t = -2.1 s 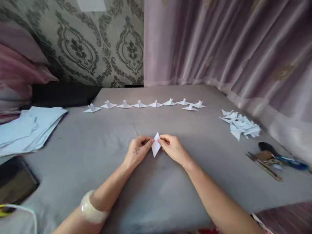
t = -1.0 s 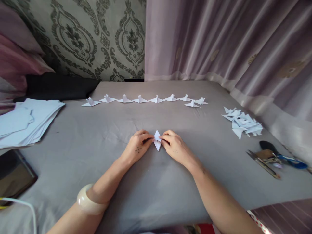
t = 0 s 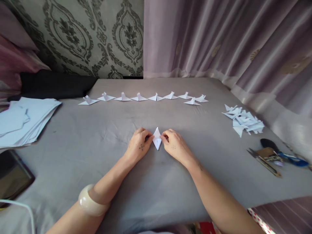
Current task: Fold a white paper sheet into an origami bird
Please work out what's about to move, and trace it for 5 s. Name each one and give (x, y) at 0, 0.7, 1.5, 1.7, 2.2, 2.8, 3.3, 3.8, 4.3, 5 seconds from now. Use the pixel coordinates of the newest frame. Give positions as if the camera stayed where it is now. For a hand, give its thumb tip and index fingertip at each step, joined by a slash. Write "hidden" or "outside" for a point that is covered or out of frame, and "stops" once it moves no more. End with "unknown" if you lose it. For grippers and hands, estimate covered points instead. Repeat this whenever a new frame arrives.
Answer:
white origami paper bird: (157, 138) (157, 138) (156, 139) (157, 139) (156, 134) (157, 132) (157, 133) (161, 136) (161, 135) (157, 140)
left hand: (152, 136)/(152, 139) (152, 137)/(151, 136) (149, 149)/(154, 145) (146, 144)/(153, 143) (154, 135)/(152, 136) (155, 136)/(154, 138) (154, 138)/(148, 130) (158, 142)/(156, 141) (156, 139)/(153, 134) (155, 139)/(156, 137)
right hand: (162, 137)/(161, 139) (162, 136)/(161, 138) (165, 144)/(157, 138) (168, 143)/(159, 141) (163, 137)/(161, 131) (163, 136)/(160, 133) (162, 133)/(160, 138) (154, 144)/(159, 135) (157, 141)/(159, 132) (159, 138)/(158, 138)

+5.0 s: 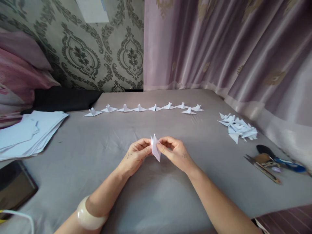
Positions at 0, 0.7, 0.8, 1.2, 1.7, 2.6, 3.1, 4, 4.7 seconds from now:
white origami paper bird: (156, 148) (153, 150) (154, 152) (155, 147) (157, 145) (158, 145) (158, 144) (158, 145) (158, 140)
left hand: (154, 146)/(155, 145) (156, 145)/(153, 147) (156, 146)/(153, 149) (152, 145)/(152, 137) (149, 148)/(156, 144) (153, 142)/(155, 145) (154, 143)/(155, 145) (155, 148)/(159, 149) (156, 145)/(158, 143)
right hand: (158, 145)/(157, 146) (154, 148)/(155, 149) (154, 149)/(155, 150) (157, 144)/(158, 142) (159, 145)/(156, 145) (162, 143)/(161, 145) (161, 143)/(161, 145) (162, 143)/(163, 143) (165, 145)/(161, 141)

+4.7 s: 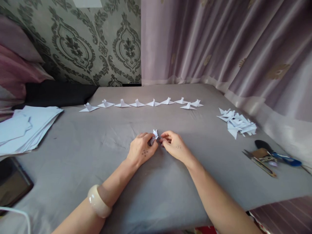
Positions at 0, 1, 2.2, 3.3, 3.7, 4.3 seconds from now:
white origami paper bird: (156, 135) (156, 141) (156, 137) (156, 135) (156, 138) (156, 144)
left hand: (154, 141)/(156, 138) (154, 137)/(153, 141) (152, 140)/(153, 142) (154, 144)/(156, 146) (147, 145)/(154, 144) (150, 144)/(155, 140)
right hand: (163, 140)/(160, 137) (159, 137)/(157, 139) (161, 141)/(159, 143) (161, 141)/(156, 143) (168, 143)/(162, 143) (165, 147)/(158, 149)

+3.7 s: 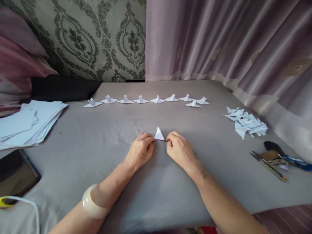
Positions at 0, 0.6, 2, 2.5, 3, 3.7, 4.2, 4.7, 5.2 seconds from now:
white origami paper bird: (159, 135) (158, 141) (161, 139) (157, 141) (158, 141) (158, 141) (158, 140) (156, 140) (160, 146)
left hand: (150, 143)/(157, 141) (152, 142)/(158, 138) (145, 141)/(152, 133) (154, 141)/(156, 140) (155, 140)/(157, 142) (154, 141)/(158, 141) (148, 141)/(150, 141) (157, 142)/(155, 134) (160, 146)/(160, 141)
right hand: (171, 141)/(165, 141) (168, 145)/(161, 146) (170, 143)/(163, 136) (159, 141)/(159, 141) (160, 141)/(157, 140) (162, 141)/(159, 143) (166, 141)/(160, 138) (165, 139)/(160, 140) (168, 140)/(162, 140)

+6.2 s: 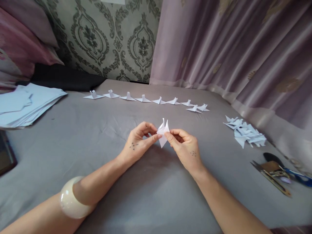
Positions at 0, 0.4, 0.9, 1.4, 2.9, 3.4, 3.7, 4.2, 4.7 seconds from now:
white origami paper bird: (163, 133) (164, 134) (163, 136) (164, 137) (166, 134) (161, 135) (161, 138) (158, 143) (159, 142)
left hand: (162, 135)/(156, 131) (161, 134)/(157, 132) (163, 135)/(158, 136) (164, 137)/(157, 138) (167, 142)/(165, 150) (159, 139)/(159, 132) (160, 134)/(158, 127) (156, 142)/(160, 140) (159, 142)/(159, 142)
right hand: (166, 133)/(167, 135) (166, 134)/(166, 135) (166, 136)/(169, 136) (164, 137)/(161, 136) (166, 134)/(164, 136) (163, 138)/(159, 133) (165, 138)/(162, 129) (161, 146)/(158, 141) (162, 142)/(161, 145)

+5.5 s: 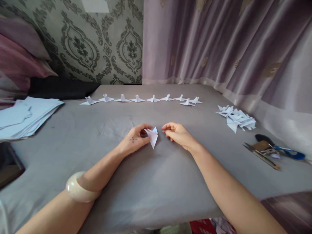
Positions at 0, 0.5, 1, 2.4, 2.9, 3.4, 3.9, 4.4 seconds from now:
left hand: (151, 138)/(153, 129) (151, 137)/(153, 125) (152, 136)/(151, 135) (150, 134)/(150, 138) (140, 130)/(145, 128) (152, 134)/(150, 134) (152, 134)/(151, 129) (153, 134)/(155, 136)
right hand: (167, 135)/(162, 130) (158, 137)/(157, 137) (158, 136)/(153, 137) (156, 131)/(153, 134) (163, 134)/(159, 135) (159, 138)/(158, 139) (164, 133)/(160, 132) (159, 134)/(155, 133)

